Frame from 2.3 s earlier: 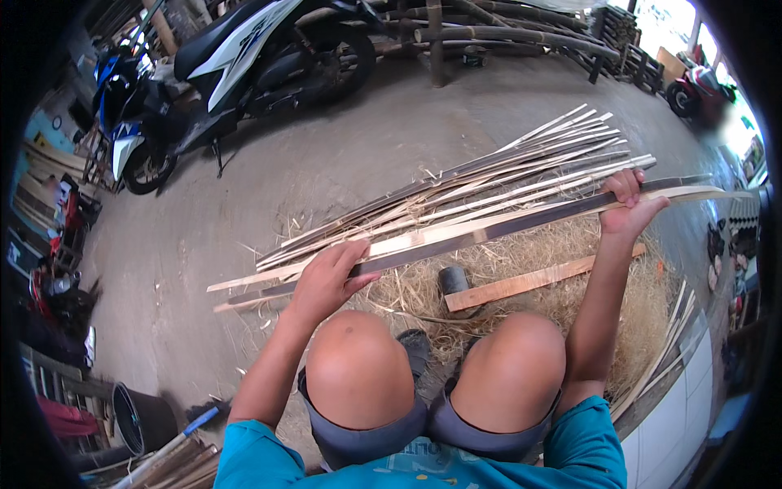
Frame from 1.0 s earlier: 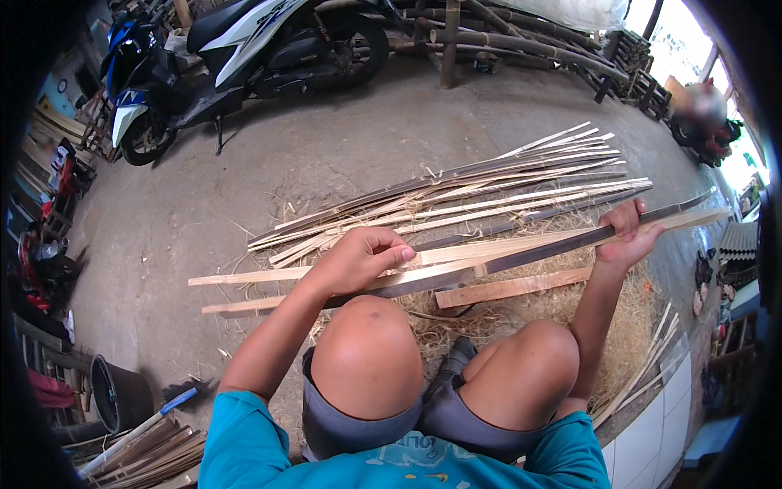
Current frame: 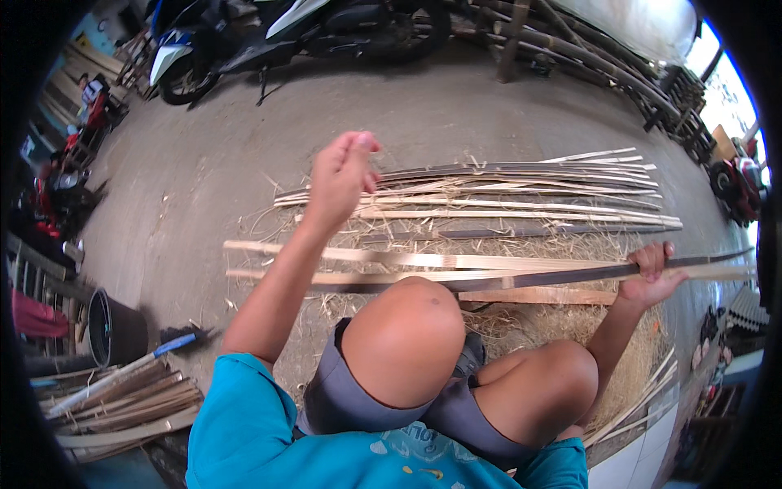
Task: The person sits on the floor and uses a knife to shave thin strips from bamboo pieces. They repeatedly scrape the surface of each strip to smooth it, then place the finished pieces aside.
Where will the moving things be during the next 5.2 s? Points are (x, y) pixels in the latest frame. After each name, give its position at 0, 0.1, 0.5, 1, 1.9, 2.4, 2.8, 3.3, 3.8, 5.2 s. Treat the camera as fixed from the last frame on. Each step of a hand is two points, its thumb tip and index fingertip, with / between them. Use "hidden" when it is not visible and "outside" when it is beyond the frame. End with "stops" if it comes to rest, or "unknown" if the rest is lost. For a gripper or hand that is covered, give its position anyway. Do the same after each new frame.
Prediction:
bundle of long bamboo strips with dark outer skin: (503, 278) (510, 275) (478, 265) (497, 281) (519, 277) (490, 280) (431, 274) (451, 277) (460, 288) (487, 294)
left hand: (369, 143)/(378, 152) (336, 173)/(336, 170) (351, 279)/(356, 250) (376, 293)/(375, 268) (467, 250)/(461, 257) (288, 177)/(287, 163) (246, 265)/(246, 260) (259, 244)/(267, 247) (229, 248)/(228, 240) (269, 270)/(275, 277)
right hand: (691, 271)/(668, 254) (688, 270)/(668, 253) (683, 271)/(666, 251) (694, 279)/(678, 264) (700, 292)/(685, 275) (694, 288)/(684, 278) (699, 284)/(682, 272) (698, 277)/(684, 272) (687, 270)/(677, 262) (696, 282)/(677, 265)

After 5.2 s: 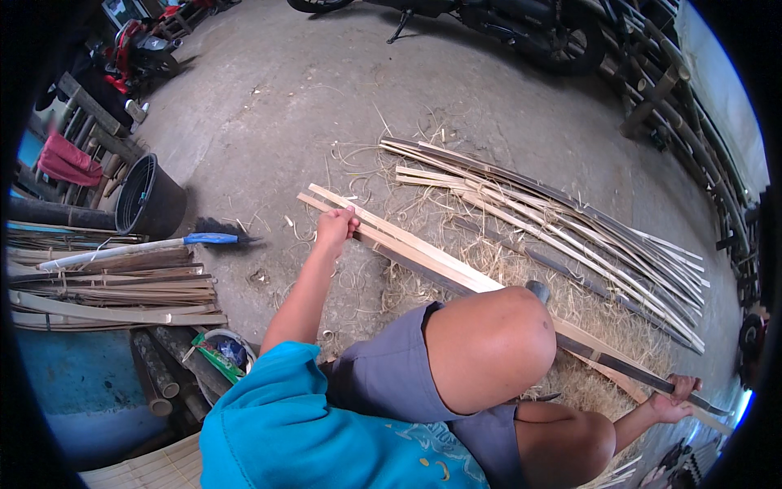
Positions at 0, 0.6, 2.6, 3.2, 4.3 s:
left hand: (353, 208)/(355, 216) (359, 215)/(358, 205) (357, 235)/(362, 225) (357, 221)/(358, 221) (365, 223)/(362, 234)

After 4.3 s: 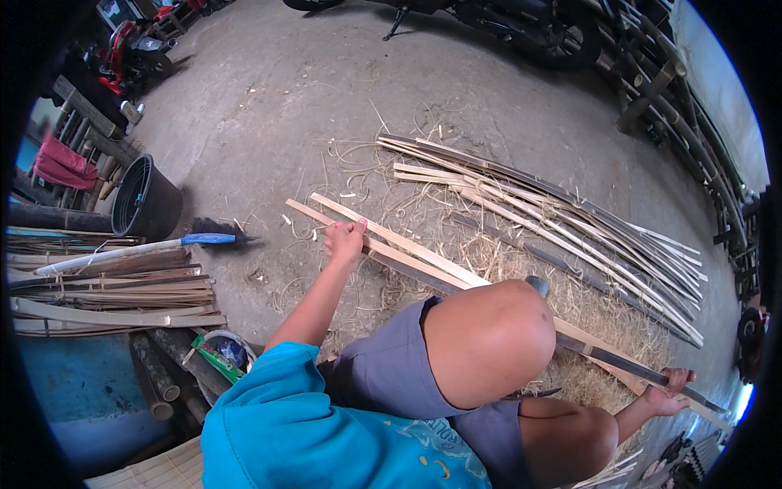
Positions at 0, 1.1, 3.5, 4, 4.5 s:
bundle of long bamboo strips with dark outer skin: (562, 334) (564, 306) (738, 212) (712, 219) (683, 258)
left hand: (364, 220)/(361, 231) (419, 248)/(429, 210) (641, 226)/(600, 231) (590, 233)/(590, 210) (481, 275)/(488, 250)

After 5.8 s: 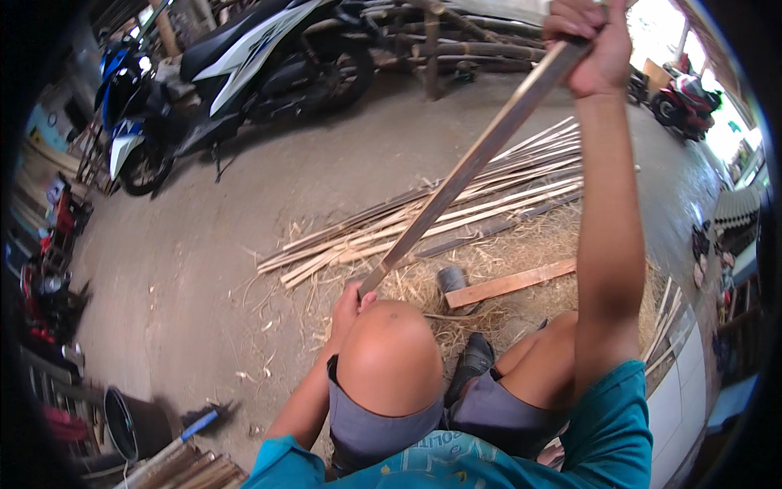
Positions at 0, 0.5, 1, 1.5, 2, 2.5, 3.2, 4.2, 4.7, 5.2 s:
bundle of long bamboo strips with dark outer skin: (519, 108) (501, 107) (450, 125) (405, 162) (473, 178) (471, 240) (470, 243) (472, 240) (479, 254) (485, 246)
left hand: (383, 297)/(375, 290) (389, 290)/(382, 291) (376, 298)/(373, 304) (372, 307)/(370, 312) (357, 335)/(351, 329) (329, 379)/(325, 374) (333, 377)/(328, 373) (330, 376)/(324, 372) stops

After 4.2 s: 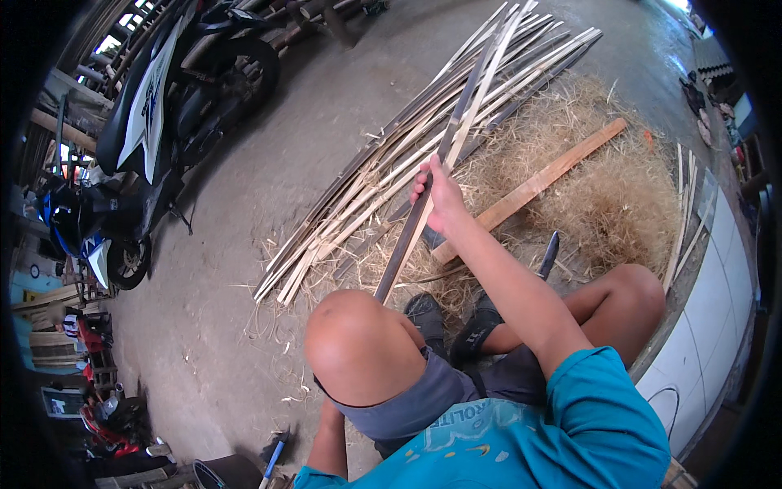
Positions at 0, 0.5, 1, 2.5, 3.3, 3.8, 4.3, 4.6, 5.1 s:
bundle of long bamboo strips with dark outer skin: (430, 186) (445, 195) (448, 185) (297, 159) (468, 188) (461, 219) (474, 224) (466, 225) (462, 225)
left hand: (357, 374)/(351, 372) (351, 373)/(345, 371) (351, 373)/(344, 372) (348, 273)/(346, 271) (299, 352)/(275, 347) (418, 295)/(404, 269) (456, 265)/(453, 283) (450, 266)/(438, 278) (448, 264)/(444, 279)
right hand: (442, 156)/(425, 171) (465, 176)/(434, 179) (460, 169)/(430, 175) (224, 196)/(234, 207) (473, 180)/(449, 185) (479, 202)/(459, 212) (503, 183)/(511, 190) (478, 183)/(494, 190) (519, 164)/(520, 158)

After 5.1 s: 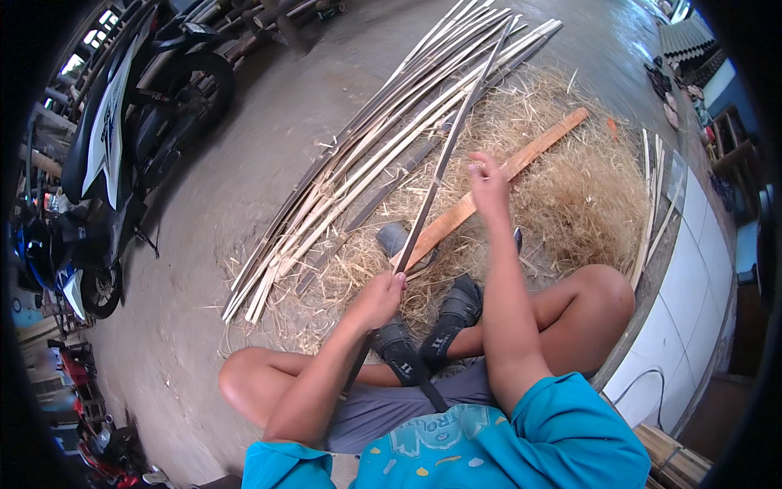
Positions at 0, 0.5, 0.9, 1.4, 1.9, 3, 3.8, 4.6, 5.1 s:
bundle of long bamboo strips with dark outer skin: (415, 232) (417, 232) (424, 237) (422, 241) (419, 240) (416, 249) (428, 242) (419, 251) (424, 248)
left hand: (404, 273)/(403, 288) (402, 275)/(404, 290) (408, 271)/(412, 286) (415, 263)/(422, 281) (412, 264)/(420, 281) (413, 260)/(420, 279) (417, 274)/(421, 282) (411, 271)/(421, 275) (409, 277)/(417, 277)
right hand: (472, 164)/(473, 158) (471, 150)/(462, 160) (524, 173)/(520, 175) (478, 275)/(475, 272) (462, 268)/(461, 264) (430, 257)/(431, 276) (409, 255)/(415, 254) (415, 275)/(408, 278) (407, 273)/(407, 261)

